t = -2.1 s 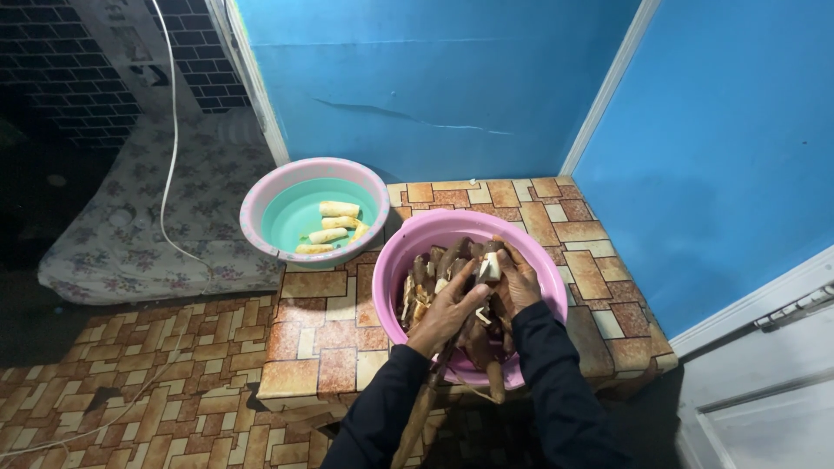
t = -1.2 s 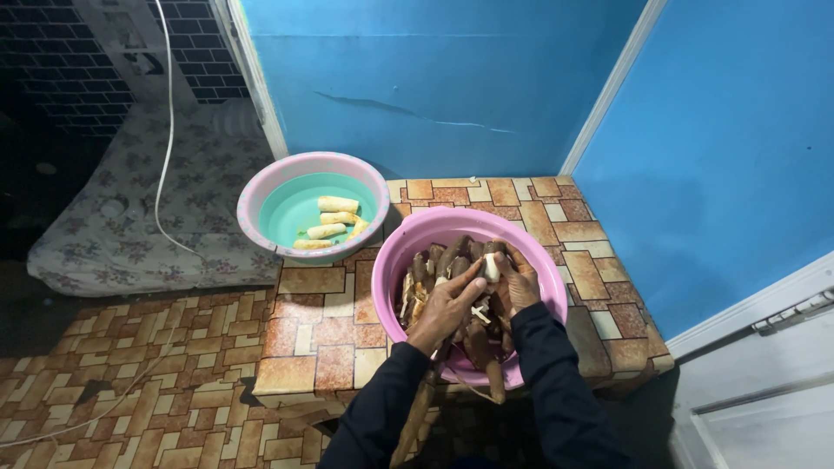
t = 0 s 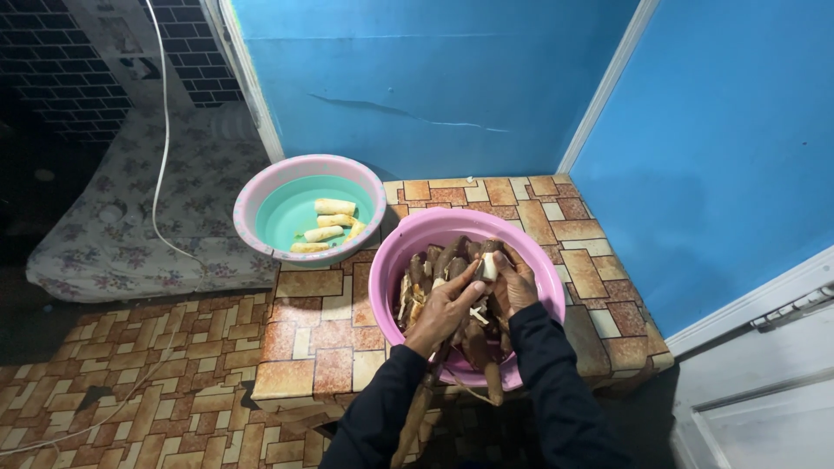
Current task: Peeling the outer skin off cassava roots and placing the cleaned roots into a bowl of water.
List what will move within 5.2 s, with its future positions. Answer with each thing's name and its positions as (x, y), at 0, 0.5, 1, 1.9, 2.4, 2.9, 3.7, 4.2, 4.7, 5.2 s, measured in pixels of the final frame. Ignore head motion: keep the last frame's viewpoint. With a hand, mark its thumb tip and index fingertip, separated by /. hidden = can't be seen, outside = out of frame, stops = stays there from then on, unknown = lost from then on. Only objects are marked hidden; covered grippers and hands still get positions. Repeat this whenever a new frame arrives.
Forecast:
left hand: (476, 283)/(477, 260) (463, 276)/(473, 261) (477, 286)/(472, 258) (466, 279)/(473, 262) (478, 289)/(476, 261) (462, 275)/(471, 259) (483, 289)/(471, 254) (482, 286)/(474, 259) (471, 279)/(468, 261) (459, 276)/(473, 270)

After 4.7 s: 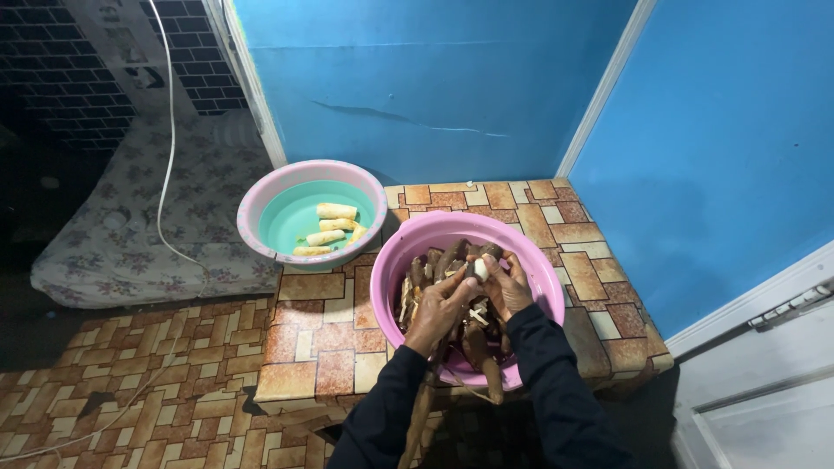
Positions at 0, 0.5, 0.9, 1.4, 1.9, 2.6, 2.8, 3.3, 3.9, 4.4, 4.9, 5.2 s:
left hand: (471, 280)/(467, 263) (459, 278)/(473, 272) (456, 273)/(462, 295) (472, 282)/(472, 264) (474, 284)/(474, 264) (476, 285)/(474, 265) (473, 284)/(474, 267) (469, 282)/(470, 267) (469, 282)/(473, 266) (459, 275)/(471, 286) (468, 279)/(473, 263) (472, 283)/(474, 260)

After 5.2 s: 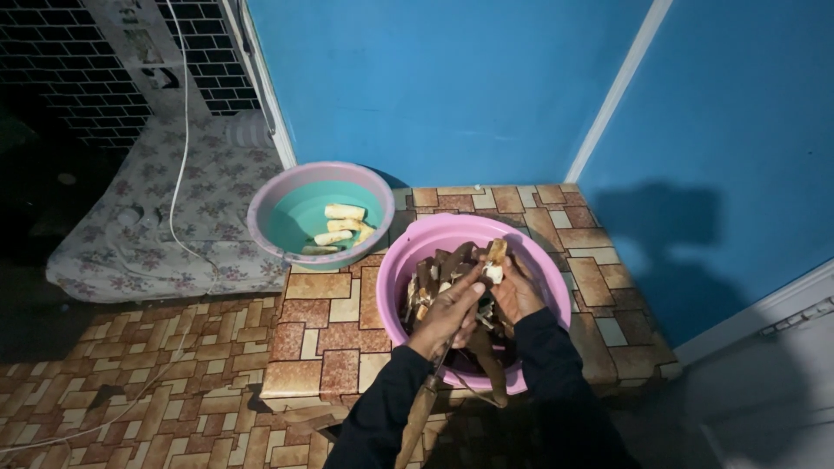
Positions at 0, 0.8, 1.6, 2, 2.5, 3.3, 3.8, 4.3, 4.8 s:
short cassava root piece: (495, 262) (492, 265) (490, 265) (490, 263) (493, 265) (489, 250) (483, 249) (483, 244) (475, 236)
large knife with wooden handle: (438, 365) (435, 365) (432, 360) (430, 356) (430, 352) (439, 333) (441, 337) (440, 332) (427, 319)
left hand: (478, 285)/(480, 263) (468, 274)/(483, 281) (454, 266)/(462, 291) (454, 268)/(458, 282) (454, 256)/(461, 278) (460, 238)/(463, 234) (470, 254)/(471, 237) (468, 251)/(470, 241) (453, 230)/(458, 230)
right hand: (503, 253)/(497, 244) (505, 255)/(486, 247) (495, 262)/(485, 257) (497, 263)/(493, 254) (499, 261)/(493, 253) (500, 238)/(493, 237) (491, 249)/(491, 236) (487, 244)/(487, 234) (481, 232)/(478, 227)

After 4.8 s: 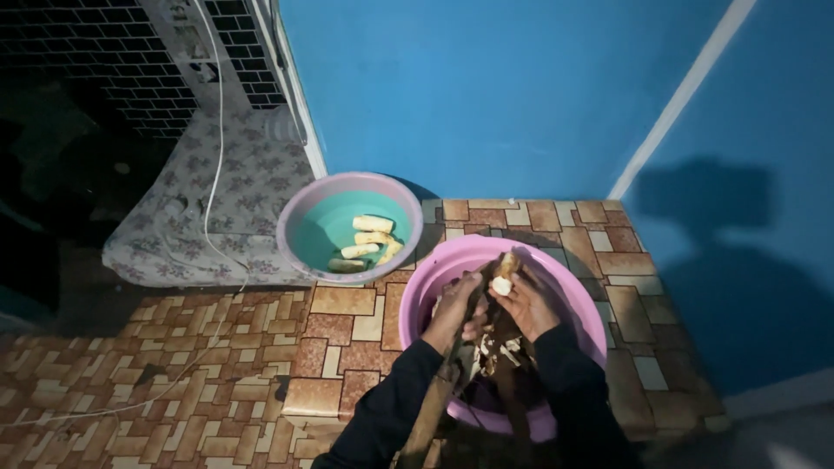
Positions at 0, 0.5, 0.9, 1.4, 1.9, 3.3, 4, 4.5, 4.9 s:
left hand: (480, 272)/(486, 268) (482, 277)/(488, 271) (493, 289)/(489, 270) (499, 301)/(494, 275) (502, 304)/(491, 279) (491, 307)/(485, 281) (475, 289)/(485, 304) (489, 300)/(488, 277) (483, 295)/(487, 279)

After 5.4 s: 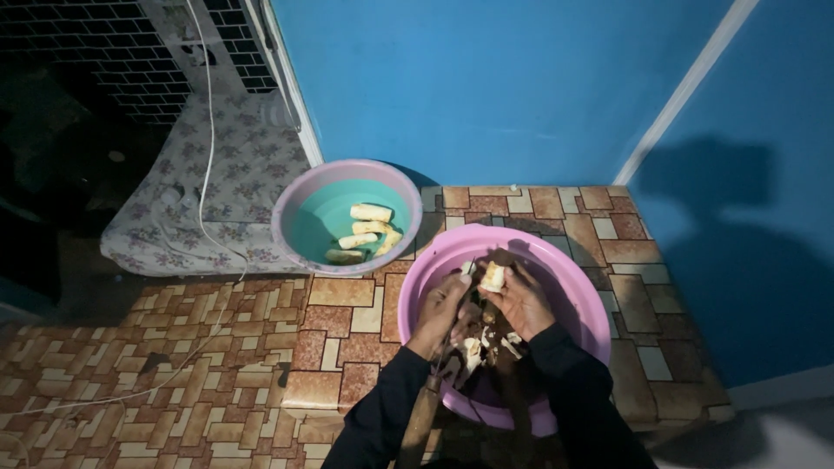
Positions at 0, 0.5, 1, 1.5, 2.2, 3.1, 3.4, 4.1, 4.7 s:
left hand: (469, 272)/(467, 307) (475, 289)/(475, 265) (483, 298)/(476, 268) (490, 295)/(479, 267) (478, 292)/(477, 267) (468, 274)/(462, 310) (459, 274)/(460, 307) (453, 272)/(461, 278) (481, 297)/(475, 269)
right hand: (505, 266)/(498, 255) (489, 281)/(501, 251) (495, 277)/(496, 254) (490, 281)/(493, 259) (487, 278)/(493, 254) (488, 283)/(493, 257) (493, 280)/(491, 259) (493, 281)/(488, 260) (494, 274)/(500, 261)

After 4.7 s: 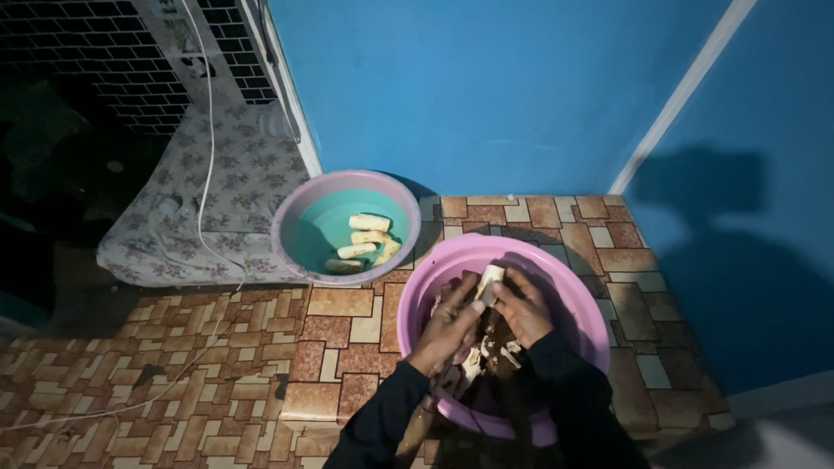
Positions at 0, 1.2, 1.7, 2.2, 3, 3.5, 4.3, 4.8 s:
left hand: (480, 307)/(474, 279) (463, 290)/(476, 285) (475, 303)/(478, 281) (470, 300)/(475, 280) (461, 295)/(472, 311) (479, 308)/(477, 284) (473, 303)/(478, 290) (467, 294)/(478, 287)

